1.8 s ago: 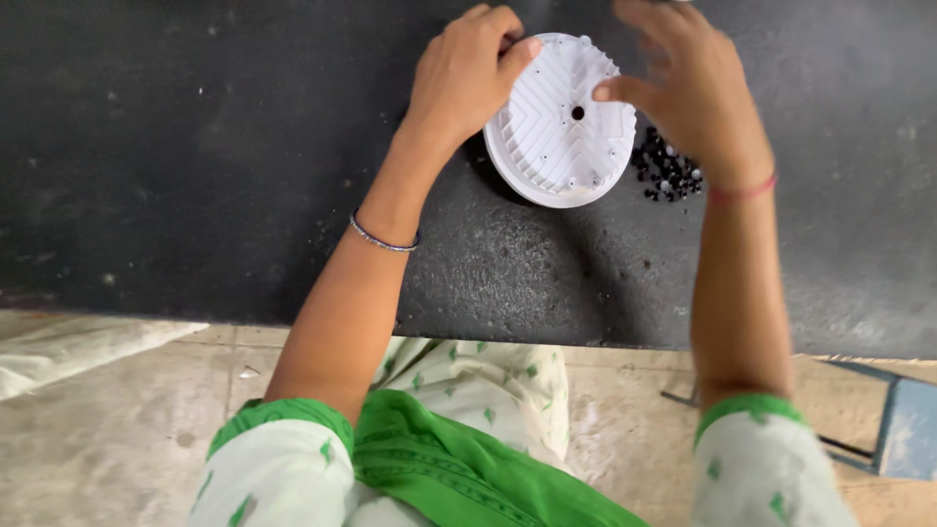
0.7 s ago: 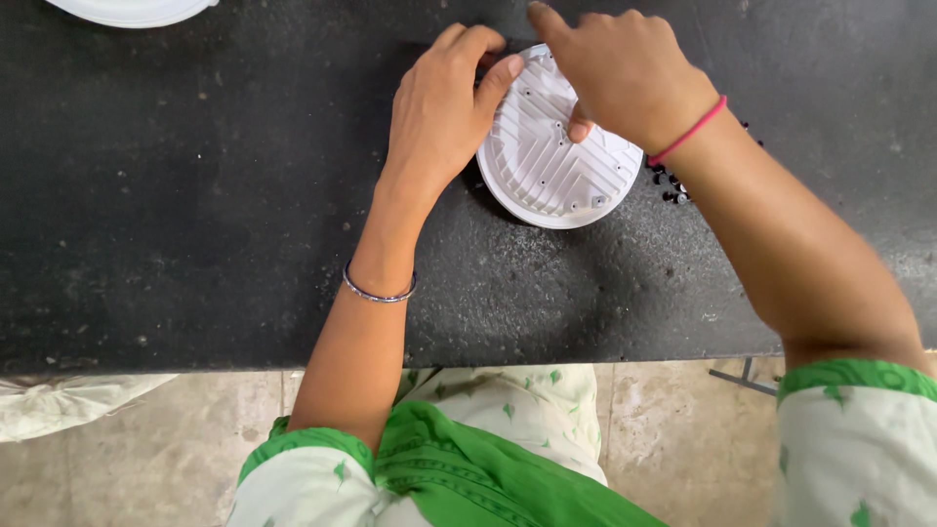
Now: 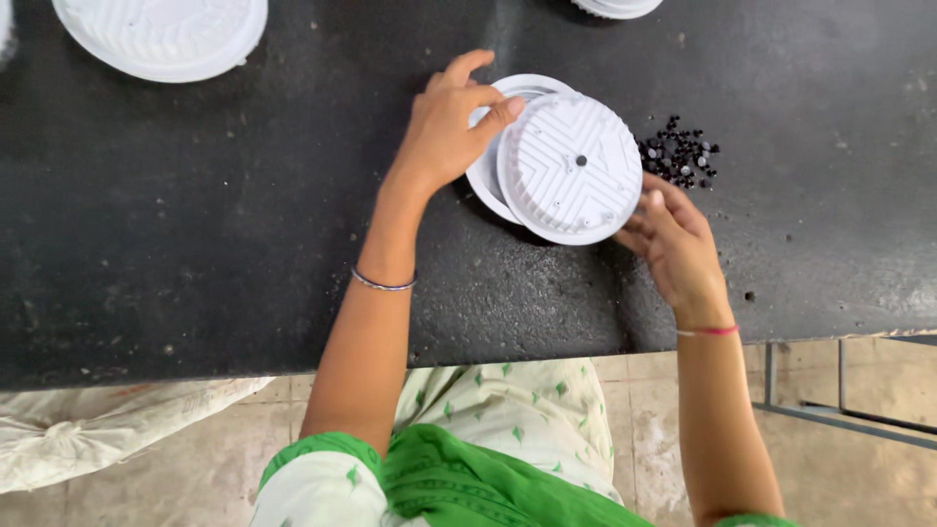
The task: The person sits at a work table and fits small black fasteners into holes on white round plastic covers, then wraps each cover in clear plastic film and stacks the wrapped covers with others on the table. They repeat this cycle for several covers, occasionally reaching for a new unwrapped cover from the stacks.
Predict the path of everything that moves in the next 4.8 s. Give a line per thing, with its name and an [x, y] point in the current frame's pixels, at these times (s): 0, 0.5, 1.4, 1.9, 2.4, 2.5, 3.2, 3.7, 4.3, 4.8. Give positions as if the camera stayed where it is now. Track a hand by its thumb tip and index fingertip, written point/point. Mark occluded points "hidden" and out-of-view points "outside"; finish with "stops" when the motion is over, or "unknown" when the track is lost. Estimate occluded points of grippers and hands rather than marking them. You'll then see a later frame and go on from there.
white round plastic cover: [571, 165] [769, 59] [724, 45] [739, 65] stops
white round plastic cover: [495, 146] [495, 146] [495, 146] [495, 146] [591, 103] [560, 100] [514, 141] stops
small black fastener: [581, 160] [728, 42] hidden hidden hidden hidden hidden hidden hidden hidden
small black fastener: hidden hidden hidden hidden hidden hidden hidden hidden [633, 103] [531, 126]
left hand: [514, 105]/[500, 107] [467, 60]/[461, 61] [481, 69]/[472, 71] [474, 65]/[464, 68] [452, 48]/[463, 51] [443, 46]/[467, 68] [462, 77]/[456, 86] [463, 77]/[459, 87] [466, 74]/[461, 85] [472, 73]/[466, 88]
right hand: [654, 196]/[632, 180] [763, 108]/[773, 90] [707, 61]/[708, 51] [637, 131]/[643, 113] [603, 128]/[599, 106] [615, 94]/[597, 81] [672, 121]/[678, 114] [639, 110]/[644, 102] [639, 112]/[647, 98] [543, 134]/[538, 117]

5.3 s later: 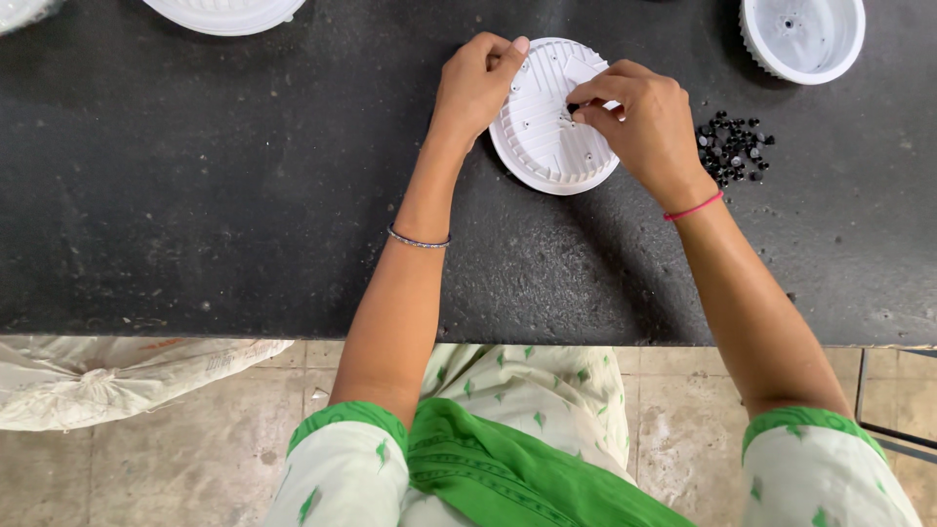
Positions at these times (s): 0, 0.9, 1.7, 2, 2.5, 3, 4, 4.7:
white round plastic cover: [802, 31] [802, 31] [802, 31] [802, 31] [802, 31] [802, 31] [579, 47] [477, 17]
white round plastic cover: [559, 116] [559, 117] [563, 104] [654, 78] outside [811, 2] [589, 26] outside
white round plastic cover: [224, 12] [224, 12] [224, 12] [224, 12] [224, 12] [224, 12] [224, 12] outside
small black fastener: [572, 108] hidden [570, 109] [629, 103] hidden hidden hidden hidden
left hand: [524, 43]/[516, 63] [524, 42]/[514, 61] [542, 58]/[529, 29] [550, 49]/outside [505, 43]/[497, 24] [456, 1]/outside outside outside
right hand: [580, 113]/[573, 96] [578, 121]/[566, 28] [623, 65]/[623, 42] [719, 108]/[717, 89] [784, 40]/[793, 23] [752, 62]/[772, 44] [600, 103]/[599, 81] [562, 83]/[559, 54]

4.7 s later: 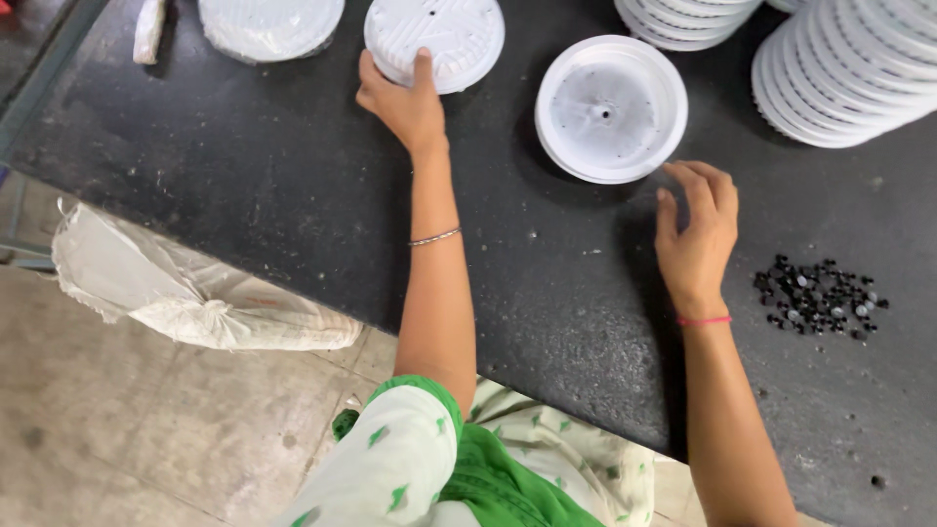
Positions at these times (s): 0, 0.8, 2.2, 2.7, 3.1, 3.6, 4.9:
white round plastic cover: [605, 123] [605, 123] [553, 65] outside [551, 1] hidden hidden
white round plastic cover: [612, 107] [612, 107] [548, 47] outside hidden hidden hidden
white round plastic cover: [435, 32] [412, 169] [399, 163] [399, 163] [399, 163] [573, 171] [629, 243]
white round plastic cover: [435, 47] [401, 176] [399, 173] [399, 173] [399, 173] [567, 182] hidden
left hand: [422, 47]/[359, 44] [364, 189]/[329, 150] [490, 26]/outside outside [359, 89]/[344, 101] [539, 153]/[508, 136] [630, 167]/[618, 170]
right hand: [665, 194]/[668, 170] [687, 191]/[685, 183] [681, 190]/[679, 179] [680, 185]/[675, 178] [672, 186]/[671, 176] [676, 192]/[680, 184] [882, 262]/[888, 252]

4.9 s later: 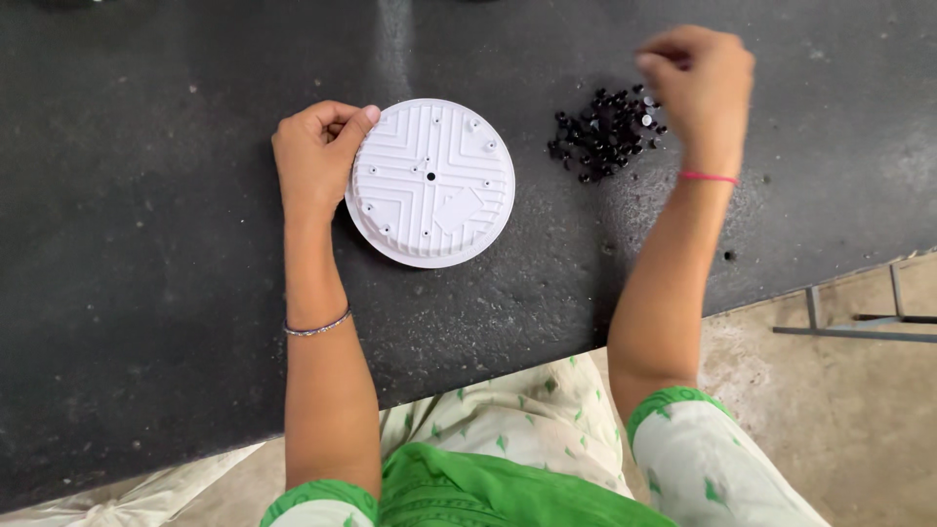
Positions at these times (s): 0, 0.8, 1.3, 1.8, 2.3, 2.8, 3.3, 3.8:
white round plastic cover: [430, 181] [431, 178] [432, 177] [435, 177] [448, 170] [454, 165] [459, 161] [462, 160]
small black fastener: hidden hidden hidden [593, 68] [598, 58] [453, 158] stops
left hand: [374, 110]/[369, 119] [375, 107]/[370, 118] [377, 107]/[371, 117] [377, 106]/[373, 115] [388, 101]/[379, 107] [395, 96]/[388, 106] [399, 93]/[391, 104] [401, 91]/[394, 103]
right hand: [642, 60]/[642, 46] [632, 98]/[634, 76] [596, 71]/[599, 57] [605, 67]/[610, 51] [606, 61]/[608, 43] [451, 165]/[442, 149] [447, 170]/[439, 158] [448, 172]/[439, 156]

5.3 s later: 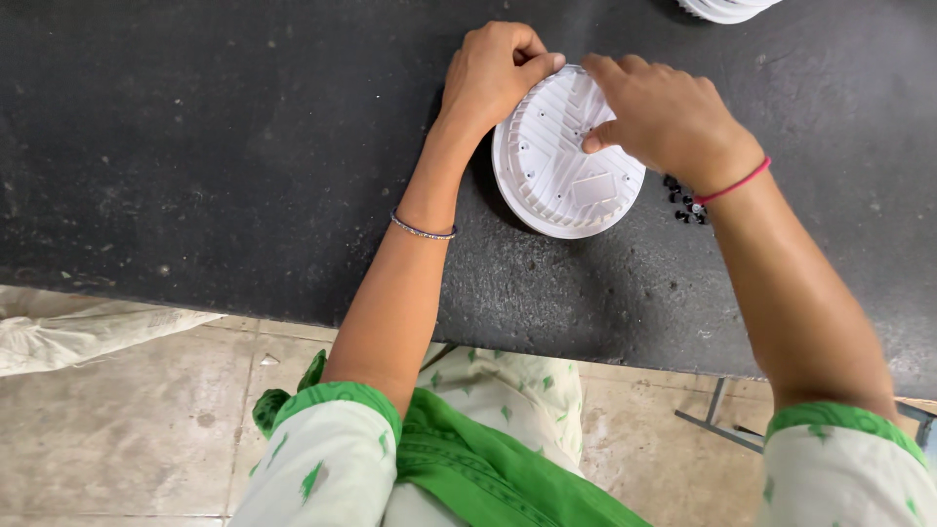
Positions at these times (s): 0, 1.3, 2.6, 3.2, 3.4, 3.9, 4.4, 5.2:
white round plastic cover: [570, 149] [539, 141] outside outside outside outside outside outside
small black fastener: hidden [549, 132] outside hidden hidden hidden hidden hidden
left hand: [560, 58]/[541, 63] [513, 52]/[494, 53] outside outside outside outside outside outside
right hand: [586, 151]/[592, 60] [693, 96]/[686, 96] [661, 104]/[655, 108] [653, 106]/[650, 107] [653, 105]/[651, 106] [656, 103]/[654, 105] [655, 100]/[653, 101] [635, 110]/[629, 108]

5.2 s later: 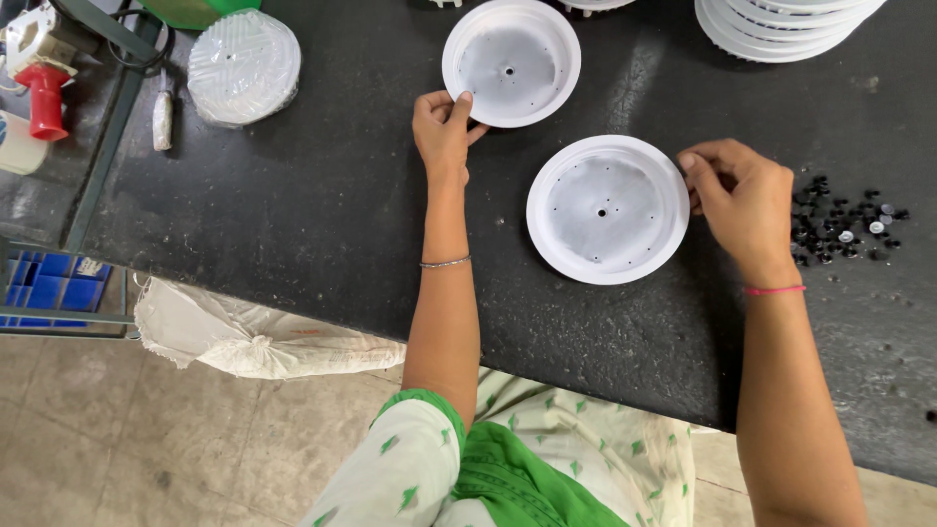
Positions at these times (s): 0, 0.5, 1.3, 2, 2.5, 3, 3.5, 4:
white round plastic cover: [511, 63] [481, 26] outside hidden hidden hidden hidden hidden
white round plastic cover: [608, 209] [608, 209] [608, 209] [608, 209] [608, 209] [658, 160] [610, 183] [611, 182]
left hand: [466, 94]/[457, 96] [443, 71]/[438, 74] outside [495, 9]/[498, 21] [501, 90]/[507, 90] [547, 97]/[588, 114] [573, 138]/[568, 131] [576, 137]/[570, 130]
right hand: [688, 156]/[686, 155] [674, 158]/[671, 159] [674, 148]/[670, 151] [676, 151]/[674, 154] [566, 274]/[578, 236] [712, 148]/[694, 144] [864, 173]/[876, 165] [814, 171]/[828, 168]

